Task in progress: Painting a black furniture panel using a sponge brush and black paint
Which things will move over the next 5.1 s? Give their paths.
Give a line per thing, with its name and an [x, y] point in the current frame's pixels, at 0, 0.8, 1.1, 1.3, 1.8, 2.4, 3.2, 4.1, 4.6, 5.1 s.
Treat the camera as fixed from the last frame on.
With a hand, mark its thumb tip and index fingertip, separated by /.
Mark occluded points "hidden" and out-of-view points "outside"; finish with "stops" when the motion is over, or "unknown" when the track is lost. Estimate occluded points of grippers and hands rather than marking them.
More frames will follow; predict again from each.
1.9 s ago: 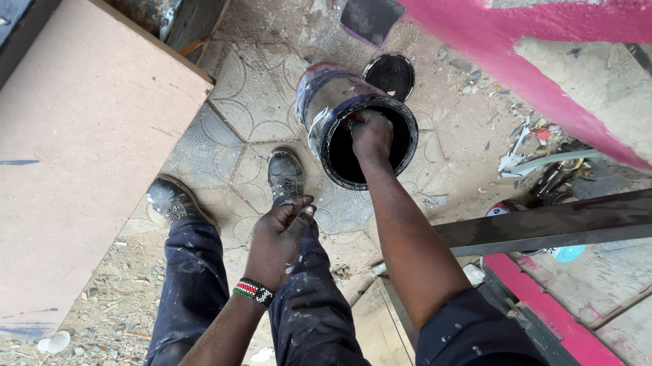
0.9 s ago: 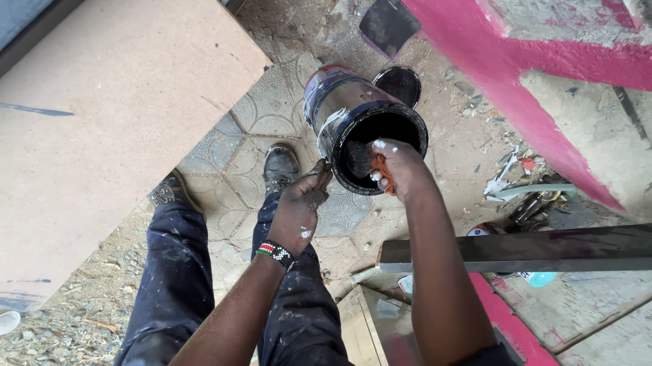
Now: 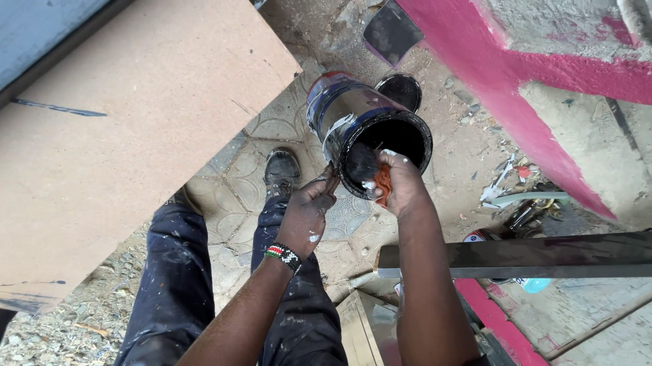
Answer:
orange cloth sponge pad with black paint tip: [372, 171] [359, 221] [155, 188] outside outside outside outside outside outside outside
left hand: [334, 200]/[336, 167] outside unknown
right hand: [374, 159]/[375, 163] [385, 211]/[362, 203] [171, 197]/[195, 131] outside outside outside [136, 4]/outside outside outside outside

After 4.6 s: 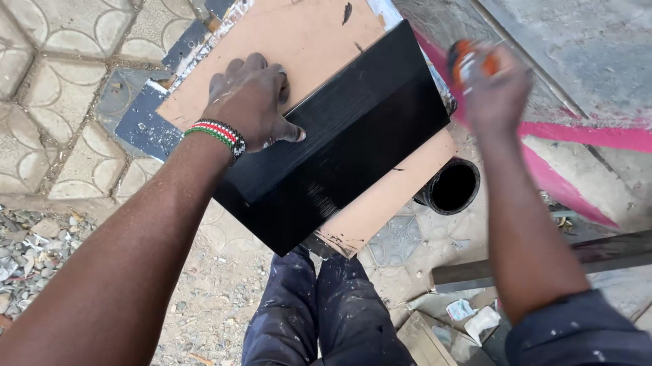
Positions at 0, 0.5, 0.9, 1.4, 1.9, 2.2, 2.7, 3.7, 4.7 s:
orange cloth sponge pad with black paint tip: [467, 62] [301, 166] [303, 152] [472, 33] [276, 156] [448, 23] [171, 296] [430, 185] [427, 185]
left hand: [307, 140]/[281, 104] [297, 116]/[278, 106] [299, 114]/[283, 102] [295, 112]/[283, 106] [293, 67]/[296, 118] [284, 63]/[283, 120] [278, 49]/[281, 103] [450, 256]/[448, 256] [423, 240]/[414, 236]
right hand: [484, 57]/[471, 50] [305, 170]/[310, 182] [302, 160]/[309, 163] [487, 36]/[482, 17] [277, 156]/[287, 169] [466, 20]/[461, 15] [171, 290]/[172, 289] [433, 184]/[434, 178] [434, 178]/[429, 180]

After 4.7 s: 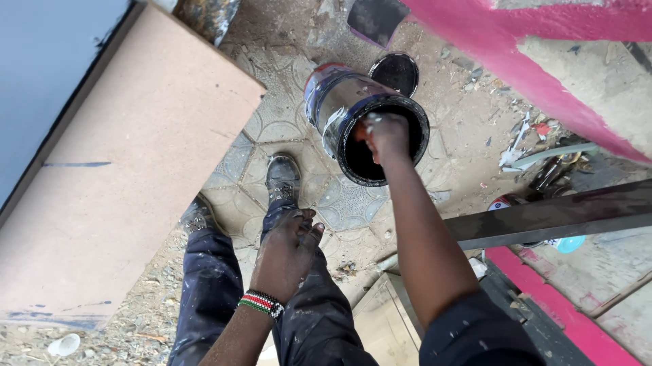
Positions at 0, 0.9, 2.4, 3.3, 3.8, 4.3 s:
orange cloth sponge pad with black paint tip: [362, 130] [373, 161] [404, 180] outside outside outside
left hand: [319, 228]/[315, 218] [341, 206]/[335, 166] [268, 289]/[282, 301] outside outside outside
right hand: [371, 117]/[363, 122] [373, 150]/[374, 152] [428, 168]/[402, 167] outside outside [18, 286]/outside

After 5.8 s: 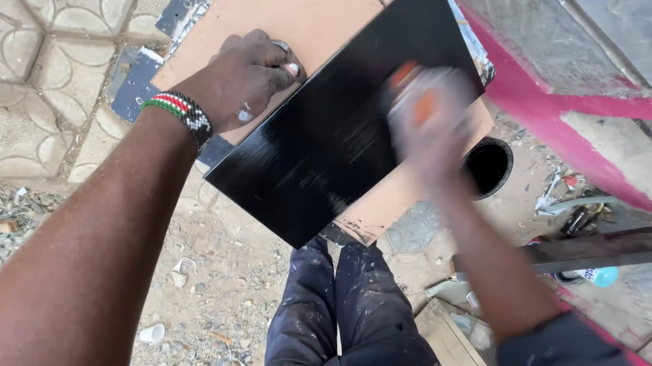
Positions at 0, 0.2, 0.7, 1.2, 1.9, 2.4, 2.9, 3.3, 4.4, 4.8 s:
orange cloth sponge pad with black paint tip: [407, 86] [473, 19] [409, 49] [235, 183] [174, 280] [466, 210] [450, 165] [447, 160] [471, 185] [463, 179]
left hand: [290, 69]/[303, 84] [294, 80]/[300, 82] [288, 63]/[298, 87] [286, 28]/[306, 91] [256, 0]/[303, 63] [346, 81]/[328, 103] [473, 247]/[467, 240] [442, 220]/[434, 216] [433, 222]/[427, 220] [427, 223]/[422, 220]
right hand: [418, 90]/[421, 89] [505, 1]/[486, 16] [418, 61]/[480, 70] [242, 194]/[249, 213] [165, 272]/[177, 275] [482, 212]/[475, 203] [451, 164]/[452, 159] [446, 162]/[443, 154] [476, 176]/[478, 174] [462, 174]/[459, 175]

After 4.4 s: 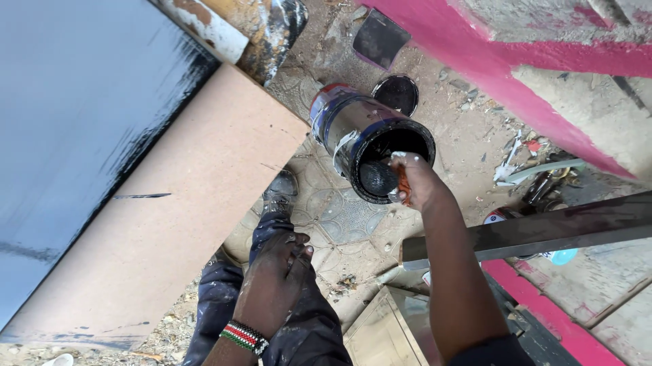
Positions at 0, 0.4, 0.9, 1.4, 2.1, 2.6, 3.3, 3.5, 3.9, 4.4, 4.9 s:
orange cloth sponge pad with black paint tip: [387, 179] [371, 173] [389, 168] [410, 210] outside outside outside outside outside outside outside
left hand: [308, 251]/[309, 243] [296, 257]/[298, 247] [297, 264]/[306, 267] outside unknown
right hand: [392, 167]/[396, 163] [369, 168]/[368, 168] [396, 155]/[397, 162] [439, 210]/[423, 169] outside outside outside outside outside outside outside/[15, 251]

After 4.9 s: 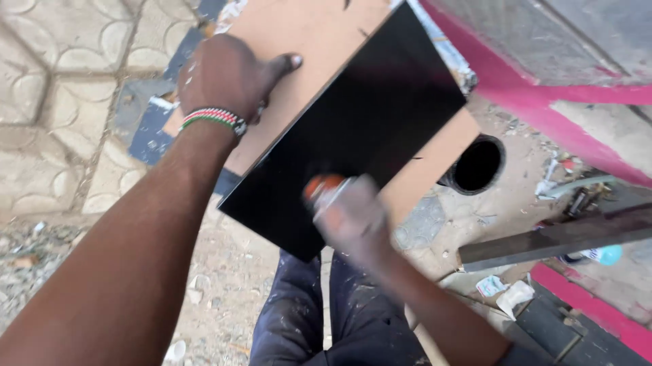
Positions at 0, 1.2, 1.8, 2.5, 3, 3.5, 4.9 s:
orange cloth sponge pad with black paint tip: [323, 191] [402, 170] [387, 238] outside [274, 147] hidden [479, 52]
left hand: [299, 53]/[261, 105] [286, 46]/[240, 100] [158, 188]/[196, 222] [236, 262]/[227, 236] [201, 277]/[213, 250] [190, 320]/[213, 288] [277, 254]/[283, 253]
right hand: [321, 207]/[337, 200] [408, 164]/[407, 183] [402, 244]/[399, 225] outside [258, 137]/[275, 149] [241, 225]/[243, 225] [472, 70]/[465, 42]

